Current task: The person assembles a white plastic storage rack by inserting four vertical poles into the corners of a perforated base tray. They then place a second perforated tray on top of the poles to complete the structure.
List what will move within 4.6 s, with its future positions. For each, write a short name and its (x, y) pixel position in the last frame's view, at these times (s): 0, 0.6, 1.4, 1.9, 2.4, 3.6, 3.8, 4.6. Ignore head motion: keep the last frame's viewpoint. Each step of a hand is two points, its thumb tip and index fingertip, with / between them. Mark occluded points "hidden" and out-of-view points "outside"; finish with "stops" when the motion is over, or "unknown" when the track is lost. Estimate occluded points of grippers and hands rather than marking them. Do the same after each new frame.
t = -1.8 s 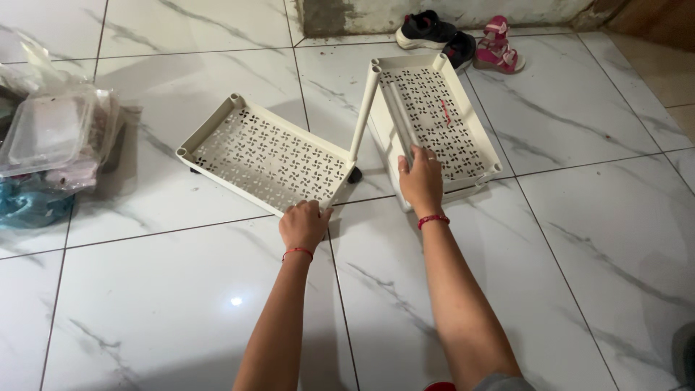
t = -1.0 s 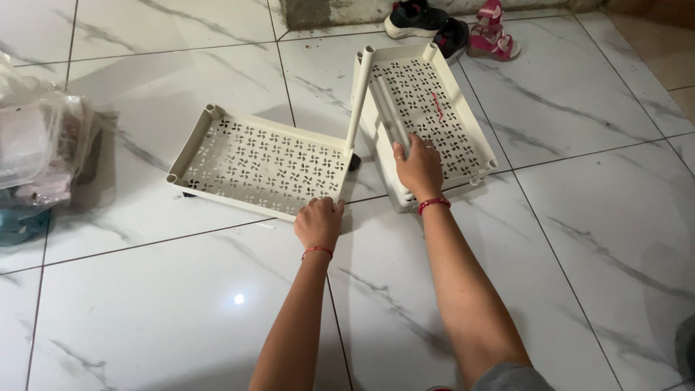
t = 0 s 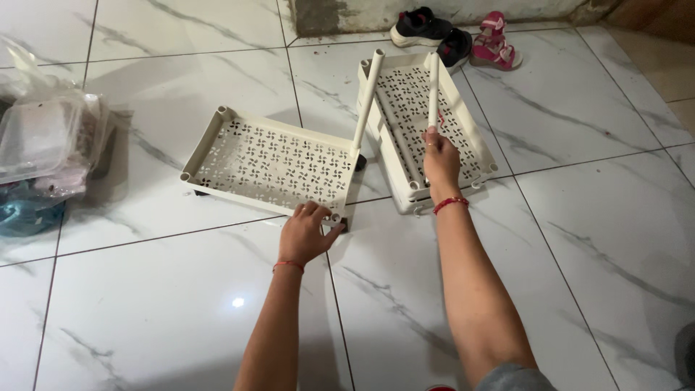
white perforated base tray with wheels: (275, 165) (259, 181) stops
white plastic pole: (433, 100) (426, 116) (368, 153) (357, 161) (349, 167) (352, 176) stops
left hand: (338, 226)/(327, 219) (342, 223)/(330, 221) (344, 221)/(331, 219) (344, 218)/(332, 215) (343, 208)/(342, 206) (354, 210)/(342, 208) stops
right hand: (431, 128)/(422, 139) (386, 143)/(390, 148) (346, 185)/(353, 180) (338, 191)/(347, 187) (333, 190)/(339, 185) (343, 148)/(362, 167) (343, 137)/(351, 157) (347, 121)/(350, 156)

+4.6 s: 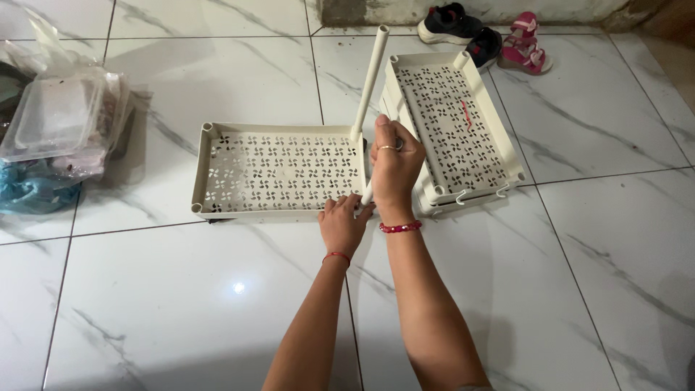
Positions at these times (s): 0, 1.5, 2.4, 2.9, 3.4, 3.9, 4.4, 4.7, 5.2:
white plastic pole: (379, 177) (381, 175) (384, 169) (385, 170) (386, 168) (383, 171) (382, 172) (384, 170) (392, 151)
left hand: (372, 208)/(360, 204) (373, 207)/(359, 204) (401, 160)/(397, 169) (397, 169)/(392, 177) (401, 166)/(395, 173) (397, 170)/(391, 175) (372, 213)/(358, 192) (294, 215)/(284, 198) (295, 223)/(282, 216)
right hand: (383, 118)/(382, 154) (399, 117)/(396, 155) (437, 7)/outside (341, 105)/(346, 75) (356, 81)/(351, 50) (342, 104)/(354, 89) (399, 94)/(376, 98) (360, 158)/(370, 152) (366, 187)/(386, 181)

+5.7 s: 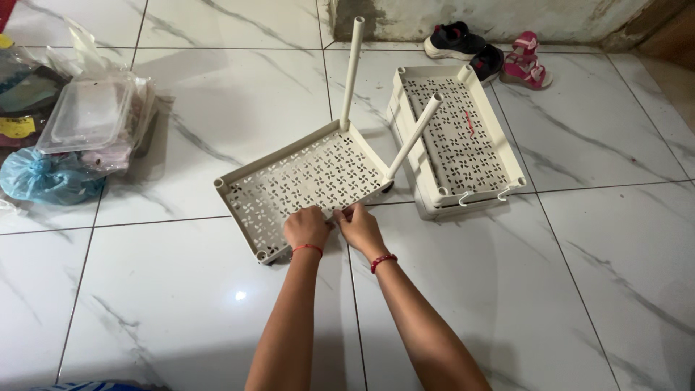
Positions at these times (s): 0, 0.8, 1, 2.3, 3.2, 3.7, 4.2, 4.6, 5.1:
white perforated base tray with wheels: (304, 188) (320, 183) (322, 183) (325, 178) (319, 169) stops
white plastic pole: (414, 137) (401, 86) (394, 80) (373, 64) (355, 62) (347, 72) stops
white plastic pole: hidden (425, 141) (425, 141) (419, 135) (427, 109) (406, 156) (393, 169) (385, 180) (393, 187)
left hand: (330, 226)/(317, 223) (364, 226)/(361, 208) (375, 238)/(366, 204) (384, 241)/(366, 199) (381, 227)/(364, 211) (373, 236)/(364, 212) (374, 234)/(363, 210) (375, 232)/(365, 210) (373, 229)/(365, 204)
right hand: (336, 212)/(347, 215) (357, 193)/(367, 184) (363, 192)/(367, 181) (430, 154)/(439, 163) (415, 139)/(411, 135) (392, 155)/(390, 176) (377, 172)/(378, 190) (368, 181)/(370, 204) (375, 184)/(370, 203)

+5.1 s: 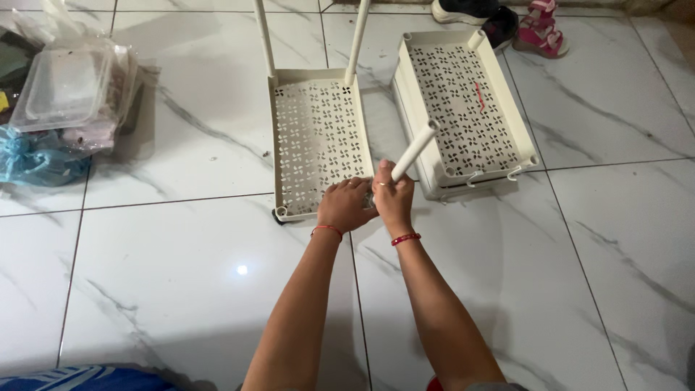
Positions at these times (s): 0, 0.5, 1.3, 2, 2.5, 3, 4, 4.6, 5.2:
white perforated base tray with wheels: (319, 143) (319, 144) (311, 122) (307, 126) (312, 125) (309, 131) stops
white plastic pole: (400, 166) (396, 168) (381, 147) (378, 148) (381, 150) (379, 151) (387, 146) stops
left hand: (378, 210)/(370, 184) (380, 208)/(368, 186) (371, 191)/(357, 167) (370, 189)/(356, 171) (373, 190)/(357, 170) (385, 168)/(371, 155) (404, 142)/(393, 161) (402, 140)/(387, 165) (400, 146)/(393, 160)
right hand: (381, 163)/(375, 183) (379, 156)/(378, 172) (384, 89)/(390, 121) (379, 96)/(393, 124) (379, 94)/(382, 126) (377, 104)/(394, 129) (355, 68)/(360, 66) (424, 9)/(407, 2) (343, 87)/(355, 96)

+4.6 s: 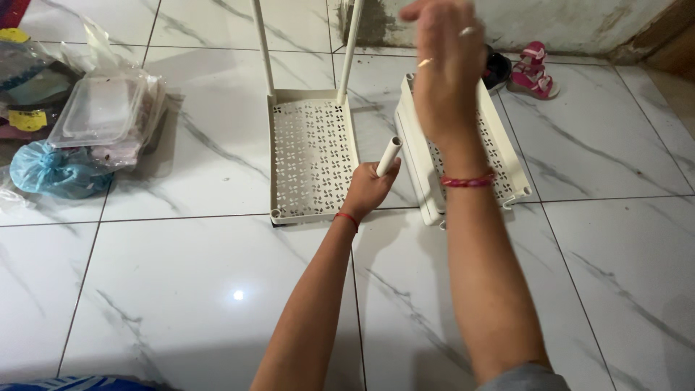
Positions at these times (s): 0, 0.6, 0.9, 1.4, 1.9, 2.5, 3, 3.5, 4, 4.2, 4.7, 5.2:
white perforated base tray with wheels: (313, 155) (313, 155) (313, 155) (310, 152) (307, 151) (291, 167) (300, 170) (297, 178) stops
white plastic pole: (350, 48) (350, 48) (350, 48) (345, 49) (321, 47) (245, 52) (230, 63) (219, 77) stops
white plastic pole: (381, 171) (382, 168) (381, 169) (371, 169) (385, 158) (394, 126) (396, 110) (391, 109) stops
white plastic pole: hidden hidden hidden hidden hidden hidden hidden hidden hidden hidden (415, 132) (471, 107)
left hand: (398, 162)/(385, 185) (396, 167)/(390, 180) (395, 167)/(388, 177) (317, 218)/(300, 198) (334, 216)/(303, 213) (355, 231)/(349, 223) (363, 232)/(346, 228) (370, 229)/(354, 229) (378, 227)/(356, 231) stops
right hand: (414, 49)/(399, 42) (344, 114)/(355, 122) (354, 98)/(354, 123) (360, 157)/(365, 162) (355, 193)/(376, 186) (356, 198)/(366, 182) (366, 194)/(376, 176) (367, 190)/(374, 177) (412, 154)/(426, 145) (417, 154)/(424, 150) (417, 147)/(429, 153) (443, 141)/(448, 135)

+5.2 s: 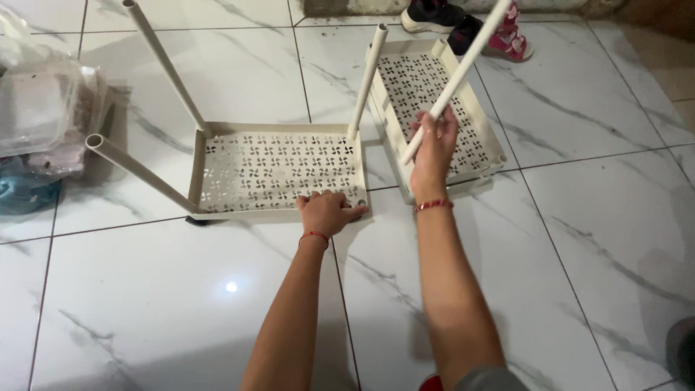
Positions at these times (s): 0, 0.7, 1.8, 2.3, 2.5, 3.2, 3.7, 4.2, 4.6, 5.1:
white perforated base tray with wheels: (279, 172) (275, 170) (273, 173) (276, 171) (275, 169) (274, 171) (266, 177) stops
white plastic pole: (456, 79) (406, 152) (380, 174) (380, 178) (378, 176) (379, 175) (375, 171) stops
left hand: (367, 211)/(342, 216) (359, 220)/(343, 216) (362, 213)/(357, 204) (362, 211)/(355, 203) (361, 211)/(355, 202) (367, 213)/(356, 204) (388, 169)/(383, 178) (392, 166)/(382, 188) stops
right hand: (428, 118)/(433, 111) (399, 131)/(398, 160) (367, 163)/(366, 185) (394, 111)/(386, 141) (389, 113)/(382, 150) (381, 128)/(401, 156) (385, 115)/(387, 147) (415, 29)/(415, 90) (395, 46)/(399, 103) (400, 39)/(400, 91)

